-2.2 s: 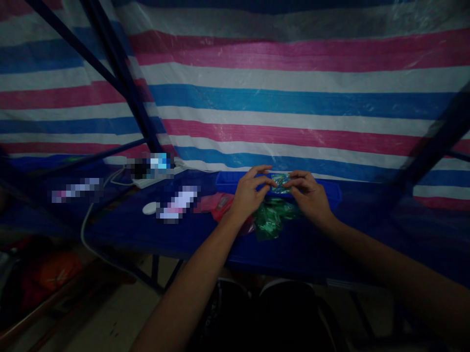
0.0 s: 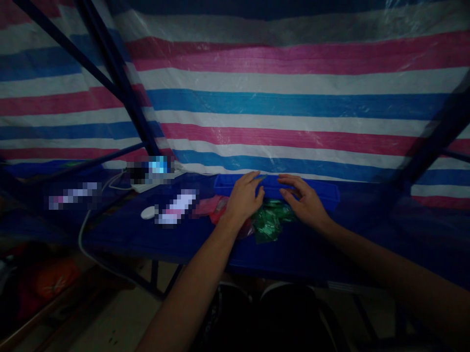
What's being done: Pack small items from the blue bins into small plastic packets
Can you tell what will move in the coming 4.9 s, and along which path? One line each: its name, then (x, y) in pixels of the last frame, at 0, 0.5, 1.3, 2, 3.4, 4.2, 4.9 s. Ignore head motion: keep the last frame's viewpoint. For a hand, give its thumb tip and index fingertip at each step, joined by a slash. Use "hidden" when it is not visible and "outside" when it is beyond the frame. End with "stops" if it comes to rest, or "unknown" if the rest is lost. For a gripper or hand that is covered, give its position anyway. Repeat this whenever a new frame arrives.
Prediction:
pink translucent packet: (204, 207) (204, 207) (218, 203) (243, 177) (286, 181) (280, 186) (278, 182)
left hand: (263, 187)/(267, 179) (239, 179)/(242, 175) (221, 203)/(220, 198) (238, 182)/(234, 168) (273, 185)/(272, 179) (274, 188)/(275, 190) (275, 191)/(276, 187)
right hand: (283, 191)/(278, 182) (280, 194)/(276, 187) (280, 195)/(275, 187) (279, 195)/(276, 184) (286, 186)/(289, 186) (282, 189)/(288, 171) (286, 186)/(282, 183)

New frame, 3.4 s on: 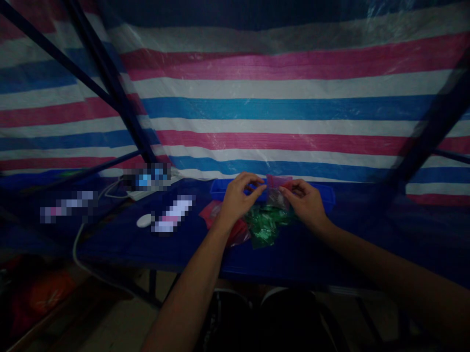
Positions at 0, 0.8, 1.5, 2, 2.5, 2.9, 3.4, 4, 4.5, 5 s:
pink translucent packet: (278, 187) (273, 192) (270, 188) (271, 197) (233, 171) (231, 185) (229, 187) (226, 191) stops
small green packet: hidden hidden hidden hidden hidden hidden (267, 212) (267, 199) stops
left hand: (268, 190)/(267, 184) (268, 193)/(270, 194) (270, 196)/(271, 191) (272, 200)/(272, 191) (231, 171)/(220, 161) (233, 186)/(224, 172) (237, 180)/(232, 175) (266, 197)/(272, 193) (270, 200)/(271, 199) (269, 198)/(270, 198)
right hand: (281, 190)/(284, 190) (277, 194)/(282, 176) (280, 191)/(276, 188) (279, 190)/(280, 188) (284, 185)/(283, 188) (279, 190)/(278, 192) (265, 221)/(258, 210) (273, 202)/(269, 199) (275, 197)/(275, 187) (274, 199)/(274, 188)

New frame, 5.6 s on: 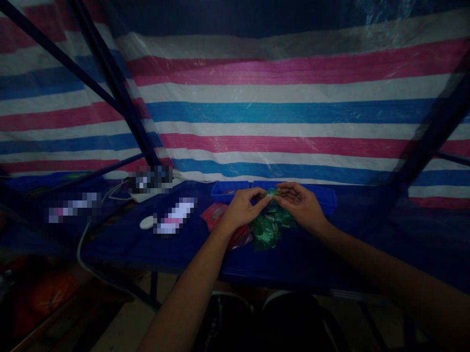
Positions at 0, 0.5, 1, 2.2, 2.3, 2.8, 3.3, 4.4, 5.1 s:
small green packet: (272, 195) (276, 196) (278, 197) (273, 195) (274, 195) (281, 191) (269, 195) hidden hidden
left hand: (272, 199)/(270, 201) (273, 199)/(272, 202) (272, 199)/(273, 202) (270, 198)/(271, 200) (270, 199)/(271, 200) (271, 198)/(272, 181) (267, 197)/(265, 194) (254, 200)/(256, 196) (256, 198)/(258, 195)
right hand: (276, 200)/(279, 188) (276, 202)/(279, 190) (276, 203)/(279, 190) (276, 201)/(278, 194) (276, 201)/(278, 194) (280, 195)/(283, 193) (277, 198)/(278, 186) (299, 187)/(293, 184) (287, 189)/(279, 182)

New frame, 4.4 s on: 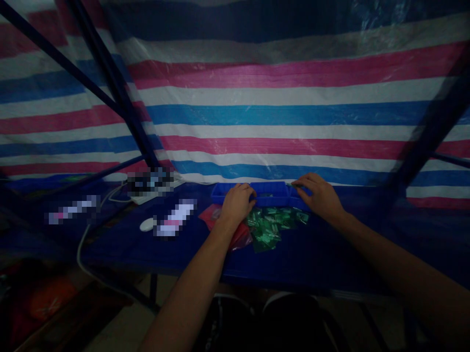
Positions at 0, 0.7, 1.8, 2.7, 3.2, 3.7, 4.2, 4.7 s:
small green packet: (301, 217) (301, 217) (301, 217) (298, 215) (292, 204) hidden hidden hidden
right hand: (299, 188)/(293, 185) (287, 190)/(278, 184) (288, 199)/(279, 197) (293, 220)/(283, 212) (292, 206)/(285, 201) (273, 218)/(266, 211) (293, 222)/(287, 222) (289, 226)/(282, 217)

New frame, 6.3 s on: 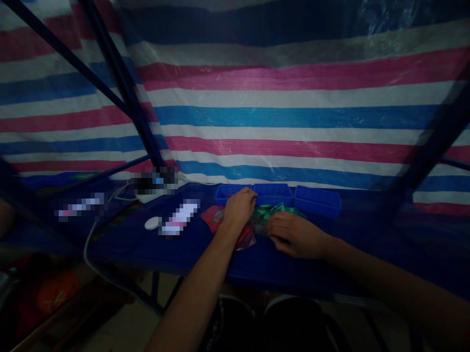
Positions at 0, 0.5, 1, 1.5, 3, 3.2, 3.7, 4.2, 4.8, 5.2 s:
clear bag of green pieces: (275, 220) (285, 223) (283, 222) (285, 222) stops
left hand: (255, 200)/(259, 197) (279, 208)/(280, 198) (278, 206)/(278, 199) (277, 204)/(277, 187) (282, 211)/(282, 199) (277, 204)/(280, 199) (278, 207)/(279, 198) (262, 197)/(263, 195) stops
right hand: (274, 241)/(266, 242) (284, 204)/(281, 206) (280, 211)/(281, 202) (283, 206)/(287, 199) (283, 205)/(283, 200) (284, 203)/(283, 201) (282, 207)/(281, 199) (301, 185)/(294, 182) (272, 235)/(263, 226) (272, 236)/(261, 234)

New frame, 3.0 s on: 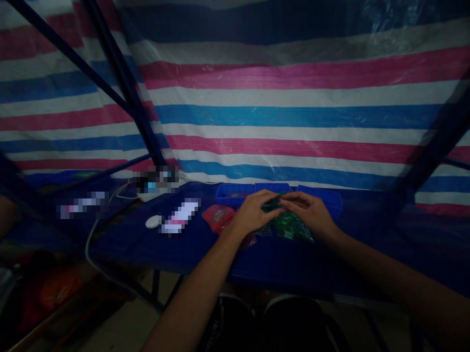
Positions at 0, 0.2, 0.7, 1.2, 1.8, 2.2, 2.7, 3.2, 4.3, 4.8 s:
small clear packet: hidden hidden hidden (263, 227) (263, 227) (264, 227) (280, 201) stops
left hand: (284, 210)/(284, 199) (278, 203)/(281, 199) (279, 207)/(280, 197) (263, 196)/(264, 194) (261, 196)/(263, 196) (264, 197)/(265, 197) (280, 208)/(283, 198) (277, 207)/(279, 196) (276, 208)/(282, 195) (275, 197)/(280, 197)
right hand: (285, 204)/(284, 199) (285, 202)/(284, 200) (283, 206)/(282, 199) (302, 185)/(296, 181) (273, 235)/(264, 226) (273, 236)/(261, 234) (283, 207)/(283, 194) (283, 205)/(283, 188) (283, 204)/(283, 190) (284, 205)/(284, 185)

